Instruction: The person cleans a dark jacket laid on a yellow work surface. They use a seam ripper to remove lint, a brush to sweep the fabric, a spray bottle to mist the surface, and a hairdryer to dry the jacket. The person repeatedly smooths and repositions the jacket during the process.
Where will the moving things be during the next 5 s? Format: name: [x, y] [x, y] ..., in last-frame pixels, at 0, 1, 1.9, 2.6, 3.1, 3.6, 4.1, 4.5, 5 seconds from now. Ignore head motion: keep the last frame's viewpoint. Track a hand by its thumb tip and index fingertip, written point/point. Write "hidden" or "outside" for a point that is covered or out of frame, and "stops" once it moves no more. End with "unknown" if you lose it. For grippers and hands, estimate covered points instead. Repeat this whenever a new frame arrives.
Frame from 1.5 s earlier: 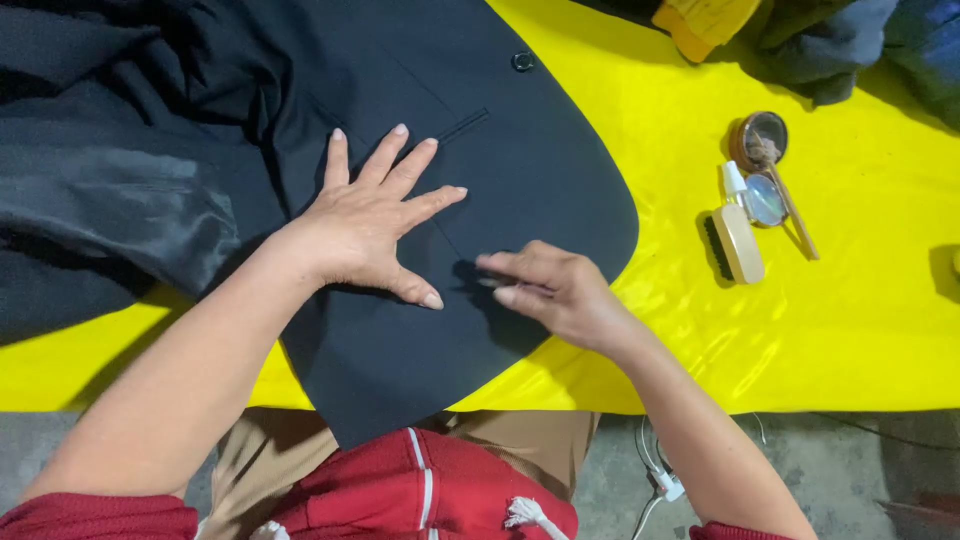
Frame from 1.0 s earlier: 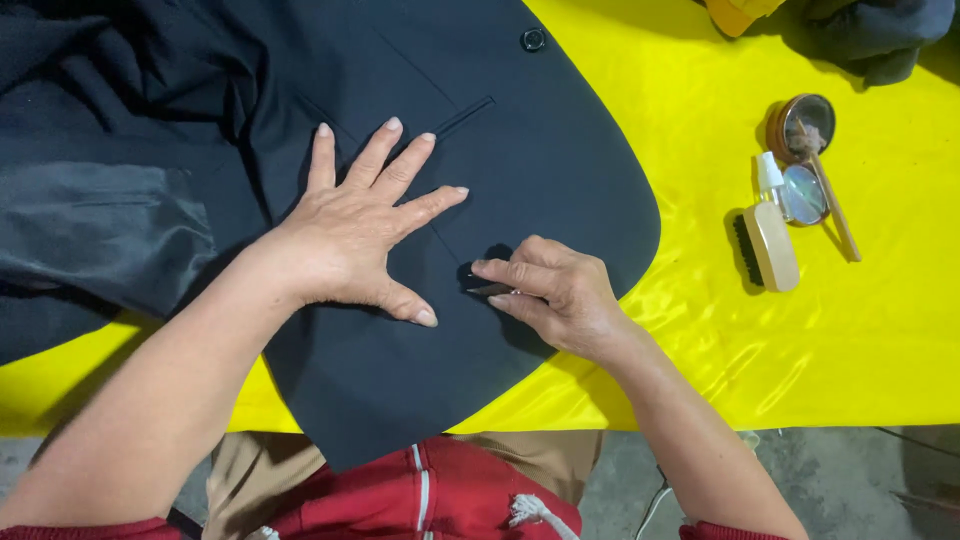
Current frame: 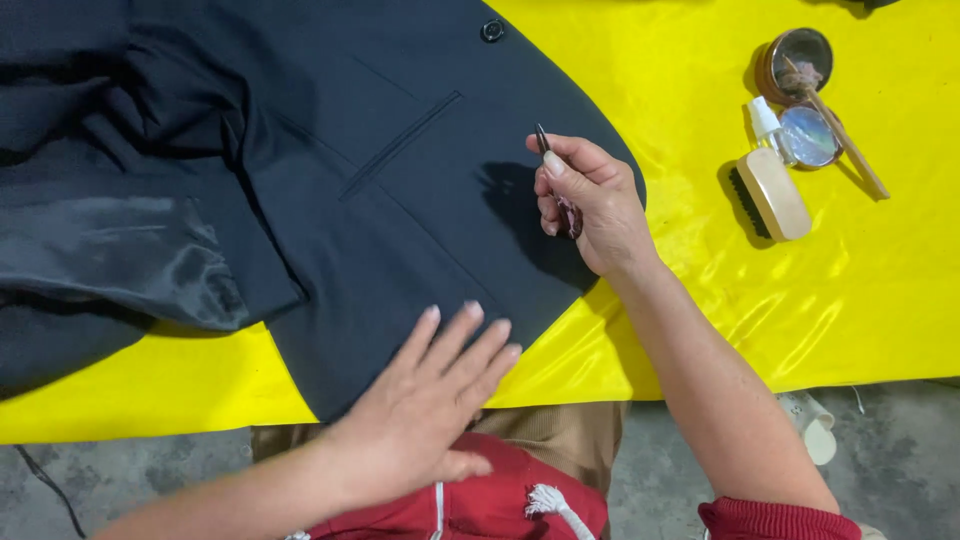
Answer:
dark suit jacket: [300, 165] [228, 216] [207, 231] stops
small metal thread snips: [558, 180] [526, 345] [373, 356] [343, 355] [495, 241] [370, 247] [352, 309] [363, 353] [476, 352]
left hand: [490, 467]/[518, 351] [337, 508]/[352, 440] [412, 400]/[349, 278] [407, 416]/[298, 266] [407, 412]/[376, 291] [391, 324]/[315, 210] [390, 336]/[296, 199] [342, 303]/[316, 215] [354, 314]/[336, 226]
right hand: [546, 160]/[529, 146] [512, 330]/[497, 295] [406, 339]/[385, 313] [358, 309]/[338, 302] [476, 193]/[470, 198] [401, 240]/[383, 206] [343, 275]/[342, 272] [362, 331]/[354, 320] [467, 354]/[442, 347]

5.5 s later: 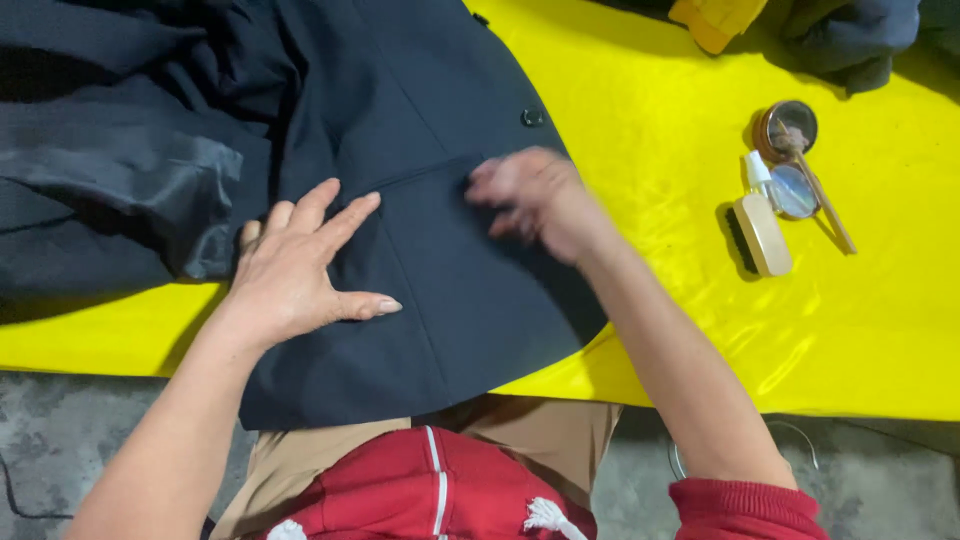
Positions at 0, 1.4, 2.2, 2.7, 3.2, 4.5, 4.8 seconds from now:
small metal thread snips: [518, 210] [660, 247] stops
thin wooden applicator stick: [819, 191] [800, 148] [523, 140] [566, 152] [634, 198] [469, 231] [618, 181]
left hand: [389, 308]/[373, 201] [395, 179]/[432, 133] [378, 187]/[397, 87] [375, 188]/[393, 81] [411, 221]/[431, 158] [388, 175]/[422, 135] [419, 220]/[434, 156]
right hand: [488, 181]/[490, 178] [811, 164]/[800, 131] [515, 139]/[488, 127] [540, 142]/[521, 134] [603, 187]/[582, 167] [464, 227]/[441, 209] [603, 192]/[581, 168]

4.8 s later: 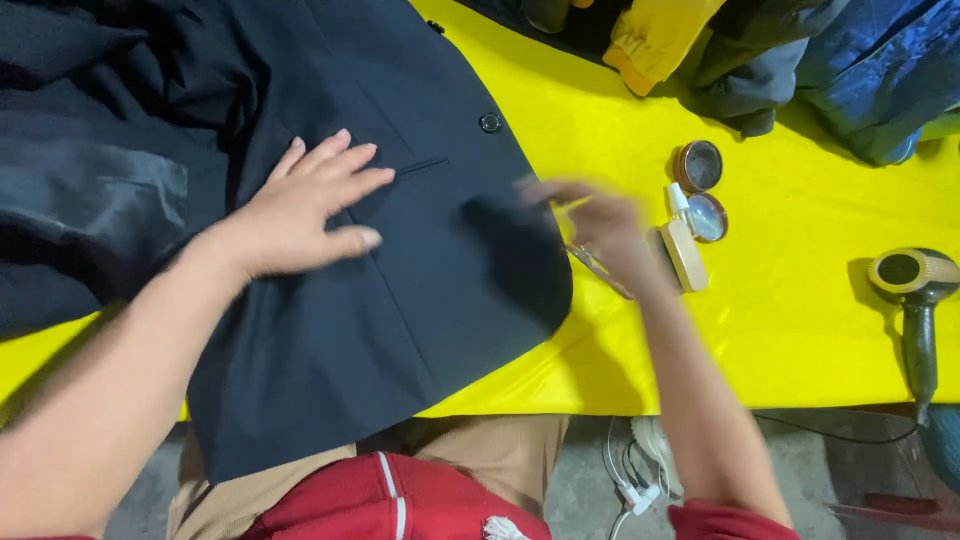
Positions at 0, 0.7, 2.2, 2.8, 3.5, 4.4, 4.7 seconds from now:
dark suit jacket: [270, 187] [270, 187] [270, 187] [257, 166] [245, 182] [247, 190] [247, 190]
small metal thread snips: [600, 270] [600, 270] [600, 270] [600, 270] [632, 286] [567, 258] [479, 227]
wooden brush with black bristles: [681, 255] [681, 255] [431, 205] [651, 207] [666, 200] stops
thin wooden applicator stick: [578, 214] [711, 187] [723, 207] stops
left hand: [375, 242]/[390, 178] [406, 362]/[430, 273] [371, 439]/[371, 383] [333, 387]/[352, 359] [408, 294]/[423, 203] [469, 487]/[527, 381] [464, 480]/[536, 422]
right hand: [555, 220]/[535, 197] [707, 178]/[727, 149] [442, 235]/[423, 195] [624, 235]/[650, 209] [619, 276]/[621, 260] [554, 264]/[550, 251] [465, 201]/[454, 205]

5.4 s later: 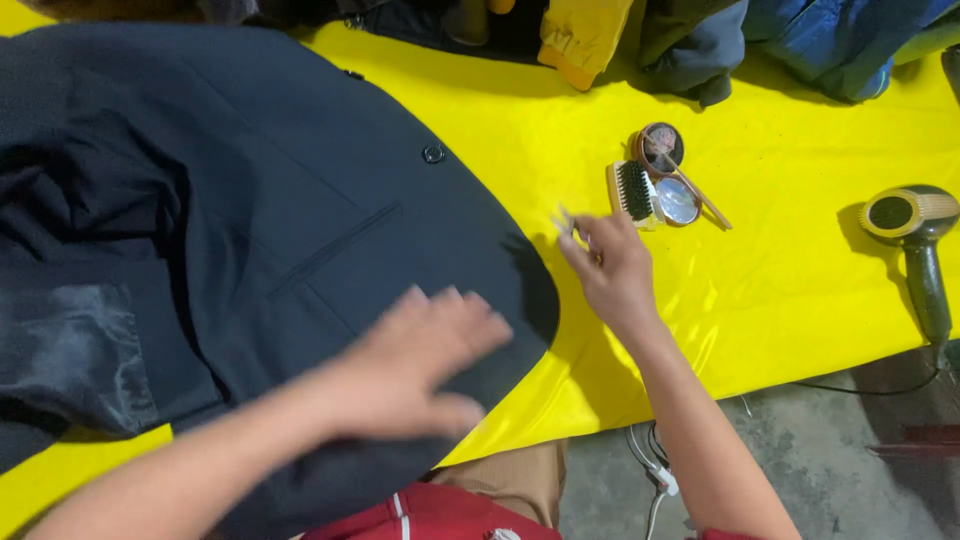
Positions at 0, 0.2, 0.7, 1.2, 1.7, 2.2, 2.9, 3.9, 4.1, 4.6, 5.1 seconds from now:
small metal thread snips: [579, 237] [586, 261] [602, 276] stops
wooden brush with black bristles: [631, 192] [631, 192] [631, 181] [575, 215] [470, 233] [363, 238] [425, 258] [356, 305] [429, 471] [482, 346] [503, 361]
left hand: [470, 416]/[505, 331] [408, 301]/[387, 216] [321, 240]/[321, 192] [316, 272]/[325, 208] [325, 301]/[322, 214] [326, 303]/[326, 212] [343, 321]/[331, 209] [291, 283]/[336, 235] [296, 282]/[345, 240] [339, 321]/[356, 235] [366, 346]/[376, 235]
right hand: [563, 236]/[568, 231] [578, 265]/[585, 249] [609, 201]/[645, 170] [602, 222]/[581, 185] [473, 256]/[458, 214] [367, 276]/[343, 240] [446, 288]/[429, 245] [368, 332]/[326, 301] [438, 482]/[397, 470] [484, 377]/[459, 334] [508, 395]/[486, 360]

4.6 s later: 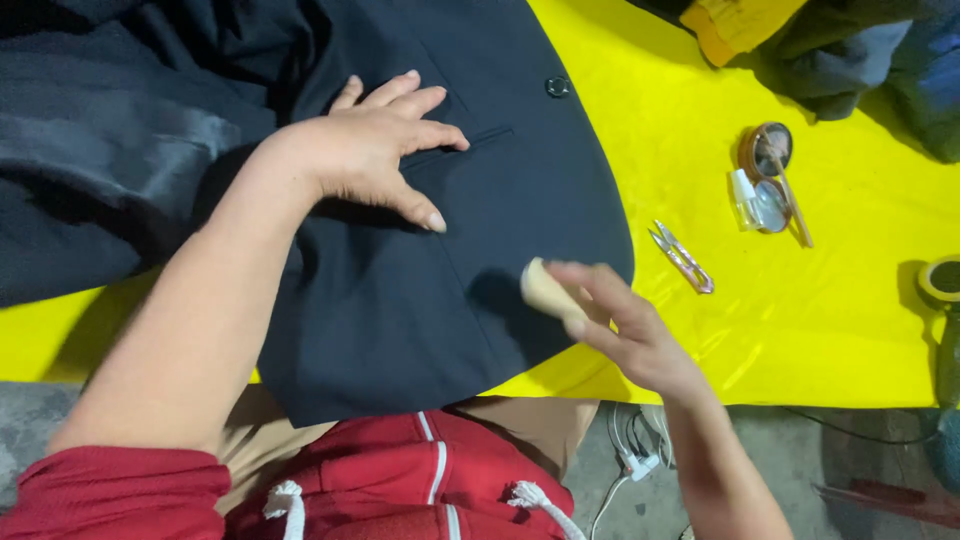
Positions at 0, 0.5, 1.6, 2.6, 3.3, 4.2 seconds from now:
wooden brush with black bristles: [555, 294] [568, 316] [581, 155] [658, 101] [534, 282] [725, 226]
left hand: [436, 230]/[465, 147] [455, 262]/[486, 153] [467, 273]/[492, 158] [427, 174]/[417, 183] [428, 166]/[428, 181] [421, 158]/[405, 166]
right hand: [568, 323]/[550, 275] [572, 347]/[563, 308] [575, 181]/[581, 135] [662, 113]/[662, 103] [514, 329]/[525, 254] [876, 250]/[941, 240]

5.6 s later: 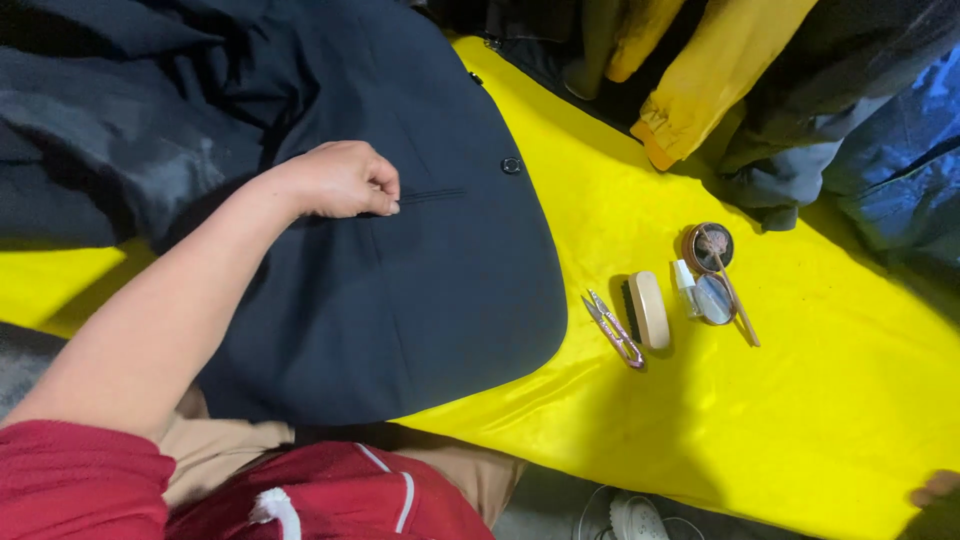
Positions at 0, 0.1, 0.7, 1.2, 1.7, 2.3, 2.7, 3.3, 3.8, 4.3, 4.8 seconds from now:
black and gold hair dryer: [904, 335] [903, 326] [681, 370] [690, 353] [744, 382] [682, 372] [611, 344] [590, 417] outside [900, 359] [904, 348]
left hand: [394, 209]/[384, 214] [392, 207]/[382, 213] [392, 223]/[375, 213] [394, 238]/[415, 203] [438, 427]/[461, 354] [427, 363]/[442, 291] [439, 387]/[447, 317] [598, 517]/[610, 508] [449, 391]/[468, 307] [451, 402]/[486, 315] [422, 249]/[430, 185]

